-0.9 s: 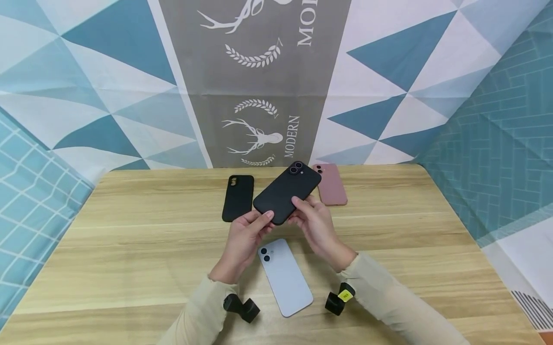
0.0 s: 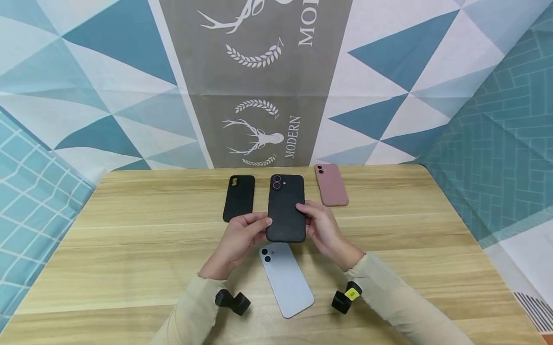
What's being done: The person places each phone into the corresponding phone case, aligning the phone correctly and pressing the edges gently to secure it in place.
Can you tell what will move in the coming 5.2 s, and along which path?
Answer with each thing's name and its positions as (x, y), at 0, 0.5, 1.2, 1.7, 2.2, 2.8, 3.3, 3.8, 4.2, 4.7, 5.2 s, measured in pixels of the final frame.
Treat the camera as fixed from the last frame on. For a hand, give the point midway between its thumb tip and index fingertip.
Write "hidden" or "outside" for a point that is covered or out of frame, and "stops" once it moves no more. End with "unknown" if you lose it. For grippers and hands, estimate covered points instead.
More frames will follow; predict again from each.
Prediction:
phone in black case: (286, 208) (282, 208) (290, 202) (297, 193) stops
left hand: (266, 221) (264, 221) (250, 212) (233, 199) (228, 201) (226, 201) (225, 204) (225, 201) (219, 203) (218, 204) (215, 204)
right hand: (290, 206) (291, 215) (299, 207) (306, 196) (305, 192) (304, 192) (301, 194) (299, 197) (301, 200) (299, 206) (290, 237)

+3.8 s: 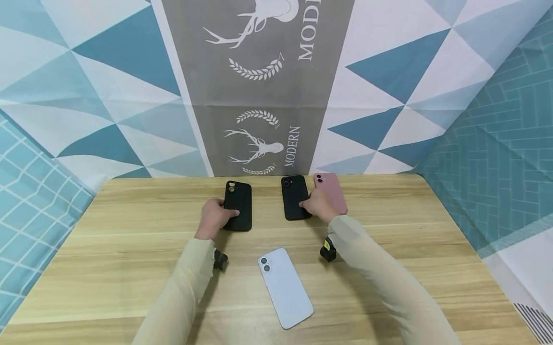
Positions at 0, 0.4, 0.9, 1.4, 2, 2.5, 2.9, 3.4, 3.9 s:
left hand: (225, 209) (219, 210) (218, 211) (215, 211) (216, 213) stops
right hand: (298, 205) (300, 207) (298, 214) (289, 244) (275, 260) (272, 268) (273, 265) (283, 260) (288, 252)

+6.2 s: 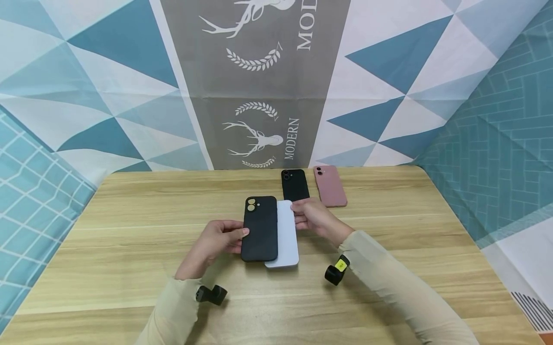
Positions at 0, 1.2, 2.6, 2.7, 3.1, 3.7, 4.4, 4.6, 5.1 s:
black phone case: (260, 228) (271, 233) (275, 234) (275, 235) (280, 236) (285, 250) (287, 260) (286, 258) (276, 243)
white phone: (283, 234) (289, 235) (275, 234) (275, 235) (280, 236) (285, 250) (287, 260) (286, 258) (276, 243)
left hand: (241, 231) (253, 237) (258, 238) (259, 238) (257, 235) (257, 232) (262, 239) (260, 239) (246, 230)
right hand: (284, 210) (282, 210) (279, 211) (279, 211) (277, 211) (272, 221) (268, 231) (267, 229) (274, 223)

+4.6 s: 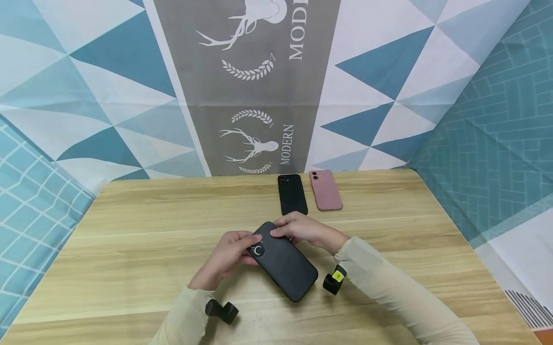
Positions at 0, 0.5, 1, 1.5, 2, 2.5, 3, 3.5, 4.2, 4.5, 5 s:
black phone case: (283, 261) (273, 245) (264, 232) (259, 223) (259, 221) (260, 219) (261, 219) (263, 216) (260, 214) (263, 214) (268, 209)
white phone: (283, 261) (273, 245) (264, 232) (259, 223) (259, 221) (260, 219) (261, 219) (263, 216) (260, 214) (263, 214) (268, 209)
left hand: (257, 242) (242, 233) (232, 227) (226, 224) (227, 225) (228, 223) (231, 222) (238, 220) (255, 225) (257, 224) (250, 219)
right hand: (263, 232) (271, 226) (278, 226) (284, 233) (279, 234) (281, 227) (281, 226) (288, 220) (276, 225) (272, 224) (278, 218)

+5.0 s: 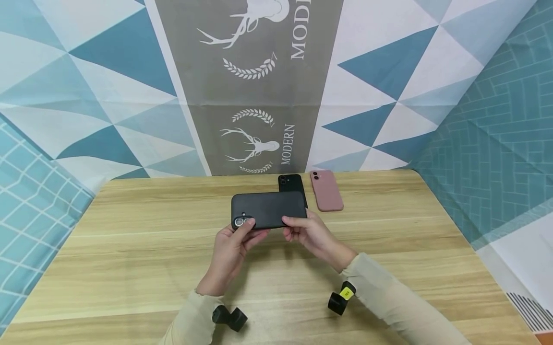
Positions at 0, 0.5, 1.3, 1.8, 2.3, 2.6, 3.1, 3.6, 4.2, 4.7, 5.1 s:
black phone case: (269, 210) (265, 211) (268, 213) (264, 212) (259, 213) (260, 218) (268, 230) (277, 243) (274, 234) (269, 218) (267, 214)
white phone: (269, 210) (265, 211) (268, 213) (264, 212) (259, 213) (260, 218) (268, 230) (277, 243) (274, 234) (269, 218) (267, 214)
left hand: (251, 220) (247, 221) (254, 225) (265, 228) (248, 225) (248, 225) (255, 229) (266, 240) (257, 230) (249, 223) (255, 231)
right hand: (279, 218) (279, 212) (286, 205) (283, 208) (278, 215) (283, 215) (280, 215) (279, 211) (288, 208) stops

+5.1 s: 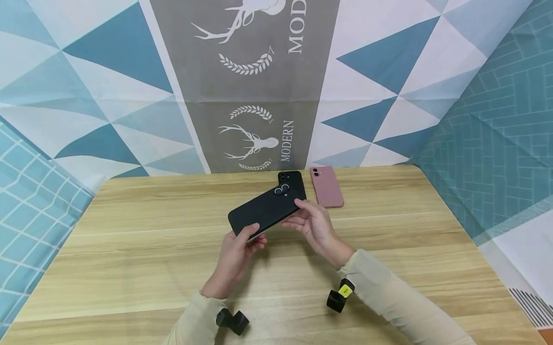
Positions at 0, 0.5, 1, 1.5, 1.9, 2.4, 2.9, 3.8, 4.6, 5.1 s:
black phone case: (265, 212) (258, 209) (250, 212) (245, 214) (246, 213) (251, 208) (262, 202) (281, 202) (284, 202) (286, 202)
white phone: (265, 212) (258, 209) (250, 212) (245, 214) (246, 213) (251, 208) (262, 202) (281, 202) (284, 202) (286, 202)
left hand: (254, 230) (250, 228) (269, 219) (267, 221) (265, 224) (262, 220) (254, 216) (258, 218) (263, 225) (265, 227)
right hand: (290, 203) (286, 209) (278, 217) (272, 218) (271, 222) (278, 216) (286, 208) (283, 214) (269, 223) (271, 223)

